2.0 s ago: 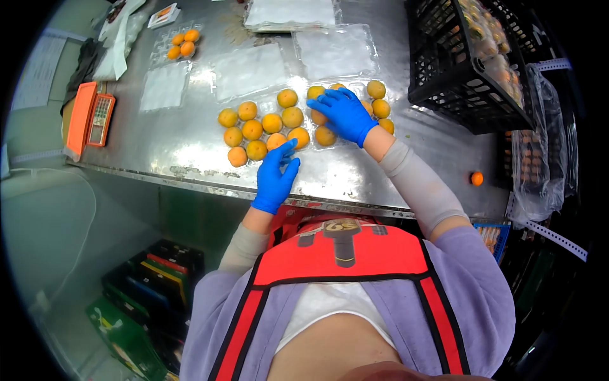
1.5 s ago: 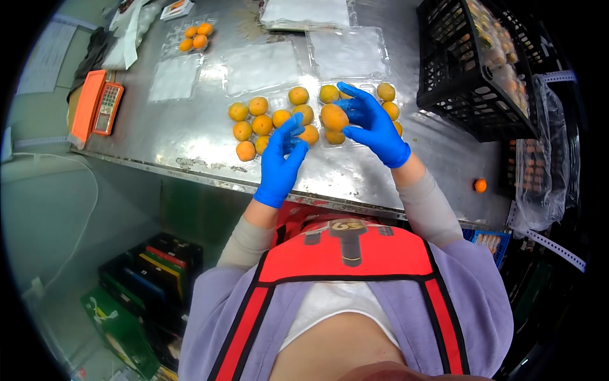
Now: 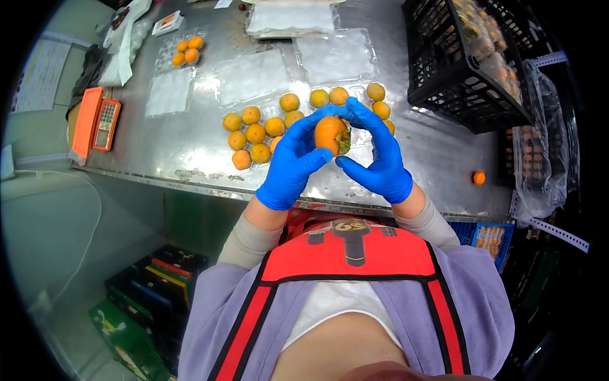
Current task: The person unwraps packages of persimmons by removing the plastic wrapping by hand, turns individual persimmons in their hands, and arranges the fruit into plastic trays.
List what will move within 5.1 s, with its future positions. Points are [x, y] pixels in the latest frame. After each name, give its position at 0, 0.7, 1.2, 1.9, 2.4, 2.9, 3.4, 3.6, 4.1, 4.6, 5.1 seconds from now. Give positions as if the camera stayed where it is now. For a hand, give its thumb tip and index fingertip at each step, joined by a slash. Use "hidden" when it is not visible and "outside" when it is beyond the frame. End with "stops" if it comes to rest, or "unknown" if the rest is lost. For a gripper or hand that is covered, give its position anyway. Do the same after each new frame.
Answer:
orange persimmon: [332, 136] [332, 140] [335, 138] [372, 104] [358, 93] stops
orange persimmon: [363, 112] [363, 112] [363, 112] [363, 112] [363, 112] [363, 112] [363, 112] [363, 112] [364, 111] [367, 133] [353, 133]
yellow-orange persimmon: [327, 138] [327, 138] [327, 138] [327, 138] [327, 138] [328, 136] [323, 117] stops
left hand: [330, 152]/[325, 112] [326, 144]/[325, 112] [328, 143]/[326, 114] [323, 161]/[305, 128] [320, 157]/[309, 129] [332, 144]/[322, 119] [326, 126]/[320, 99] [325, 125]/[315, 103] [320, 126]/[313, 103] [347, 129]/[349, 105] [346, 153]/[342, 112]
right hand: [341, 158]/[351, 106] [334, 164]/[338, 119] [337, 163]/[344, 116] [366, 114]/[376, 92] [360, 100]/[361, 85] [403, 125]/[405, 114] [385, 130]/[388, 118] [372, 124]/[375, 106] [366, 122]/[371, 101] [377, 141]/[365, 111] [355, 153]/[363, 111]

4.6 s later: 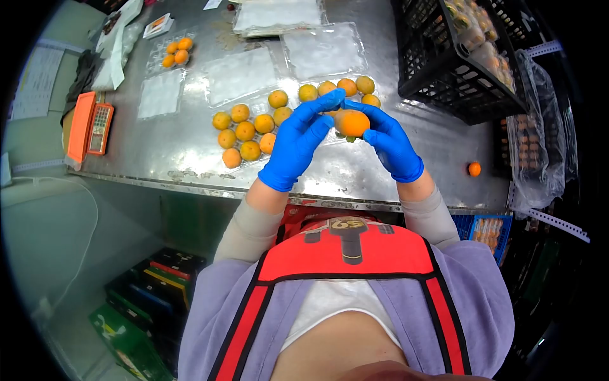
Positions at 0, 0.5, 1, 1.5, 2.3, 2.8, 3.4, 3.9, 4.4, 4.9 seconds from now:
orange persimmon: [353, 124] [338, 124] [327, 131] [343, 144] [352, 104] stops
yellow-orange persimmon: [278, 99] [278, 99] [278, 99] [278, 99] [278, 99] [278, 99] [321, 132] stops
yellow-green persimmon: [283, 116] [283, 116] [283, 116] [283, 116] [283, 116] [283, 116] [283, 116] [281, 117] [349, 100] [336, 128]
left hand: [332, 120]/[334, 96] [332, 144]/[327, 104] [310, 127]/[325, 117] [317, 144]/[316, 123] [319, 169]/[319, 156] [286, 106]/[270, 94] [324, 139]/[321, 119] [245, 142]/[232, 127] [245, 155]/[232, 138] [217, 129]/[204, 118]
right hand: [364, 131]/[350, 102] [342, 144]/[348, 101] [331, 152]/[340, 100] [344, 158]/[344, 123] [352, 110]/[359, 99] [356, 115]/[360, 100] [384, 137]/[388, 123] [285, 121]/[278, 108] [347, 109]/[356, 91] [340, 138]/[340, 122]

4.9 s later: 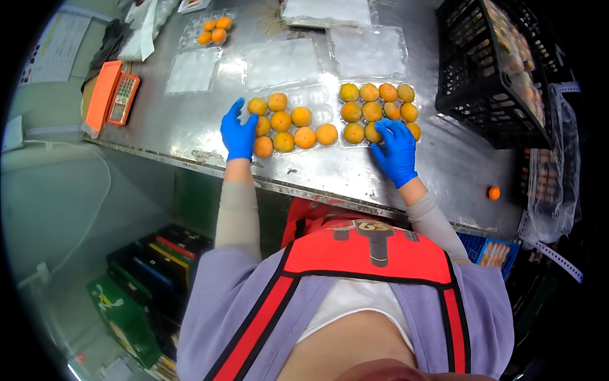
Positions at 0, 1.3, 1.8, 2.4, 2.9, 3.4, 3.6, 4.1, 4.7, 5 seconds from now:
clear twelve-cup clamshell tray: [379, 101] [379, 101] [379, 101] [379, 101] [379, 101] [379, 101] [379, 101] [379, 101] [384, 106] [390, 113]
yellow-green persimmon: [257, 107] [403, 134] stops
deep red-orange persimmon: [494, 192] [494, 192] [496, 195] [446, 140] [439, 134] [490, 171] stops
left hand: [252, 115]/[239, 101] [355, 158]/[352, 132] [355, 168]/[357, 147] [369, 169]/[371, 147] [353, 169]/[352, 147] [344, 175]/[344, 153] [357, 182]/[356, 153] [358, 181]/[360, 155] [364, 143]/[350, 106] [370, 153]/[366, 113]
right hand: [377, 143]/[380, 127] [392, 144]/[407, 129] [491, 193]/[506, 198] [464, 141]/[444, 120] [448, 130]/[441, 122] [471, 149]/[482, 142] [406, 135]/[412, 122] [390, 120]/[388, 113] [419, 123]/[418, 120] [421, 136]/[423, 127]

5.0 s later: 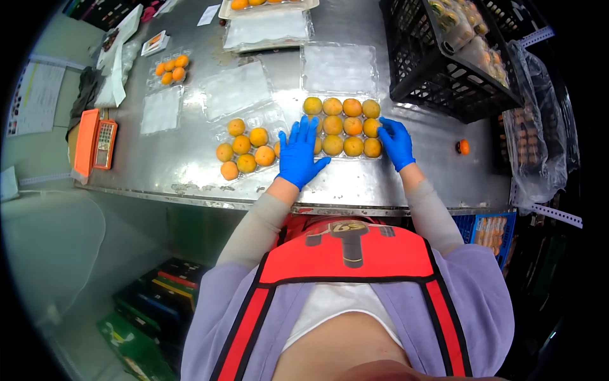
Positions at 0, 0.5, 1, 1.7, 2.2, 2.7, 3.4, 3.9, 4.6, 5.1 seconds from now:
clear twelve-cup clamshell tray: [343, 115] [341, 115] [340, 125] [341, 126] [342, 124] [344, 125] [349, 133] [365, 120] [355, 88] [352, 10]
left hand: [328, 158]/[316, 121] [318, 175]/[303, 145] [298, 152]/[305, 151] [307, 159]/[311, 165] [317, 147]/[323, 149] [315, 147]/[321, 147] [317, 148]/[321, 149] [347, 147]/[348, 149] [312, 170]/[317, 163] [229, 187]/[229, 180]
right hand: [380, 129]/[381, 120] [386, 50]/[375, 56] [378, 153]/[376, 138] [361, 149]/[359, 154] [356, 153]/[353, 156] [357, 150]/[356, 155] [385, 163]/[378, 167] [362, 162]/[355, 163] [344, 119]/[337, 121] [320, 66]/[317, 67]

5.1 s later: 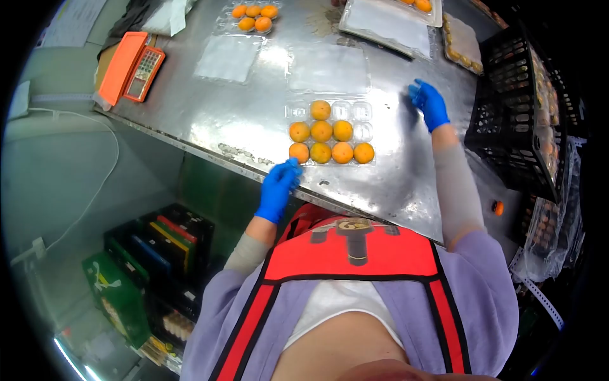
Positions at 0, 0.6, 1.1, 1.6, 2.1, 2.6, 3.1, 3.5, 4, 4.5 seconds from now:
pale orange persimmon: [299, 152] [298, 153] [338, 164] [380, 169] [390, 166] [406, 155] [409, 138] [407, 136] [397, 127] [370, 109]
left hand: [296, 172]/[295, 162] [302, 163]/[289, 140] [337, 183]/[328, 138] [362, 179]/[363, 130] [376, 174]/[366, 118] [391, 180]/[376, 110] [394, 153]/[382, 95] [387, 138]/[380, 98] [387, 148]/[382, 102] [366, 133]/[362, 89]
right hand: [420, 85]/[414, 82] [374, 152]/[375, 139] [366, 166]/[356, 138] [371, 188]/[398, 136] [390, 189]/[416, 141] [426, 150]/[424, 110] [392, 159]/[418, 111] [387, 154]/[417, 116] [394, 153]/[414, 99] [368, 112]/[379, 79]

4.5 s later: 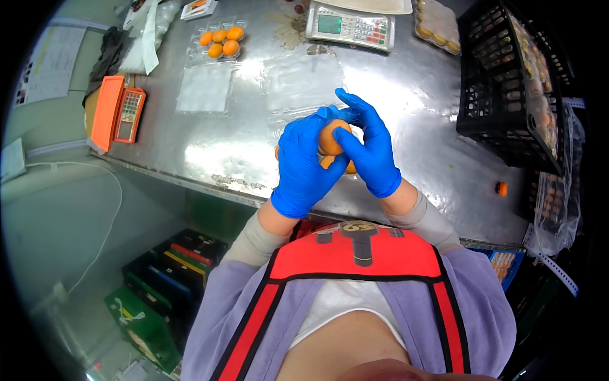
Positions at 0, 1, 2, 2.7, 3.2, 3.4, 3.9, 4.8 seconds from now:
pale orange persimmon: [335, 137] [195, 52] [202, 54] stops
pale orange persimmon: [330, 166] [330, 166] [330, 166] [331, 166] [332, 161] [334, 162] [344, 156] [345, 162]
left hand: [344, 152]/[327, 111] [201, 53]/[182, 52] [289, 152]/[280, 130] [334, 176]/[326, 154] [336, 178]/[329, 140] [333, 180]/[324, 129] [350, 175]/[332, 134] [333, 148]/[333, 133]
right hand: [340, 132]/[347, 93] [374, 88]/[371, 75] [363, 121]/[359, 107] [376, 155]/[372, 140] [364, 161]/[355, 144] [361, 164]/[346, 146] [364, 151]/[334, 149] [364, 161]/[338, 147]

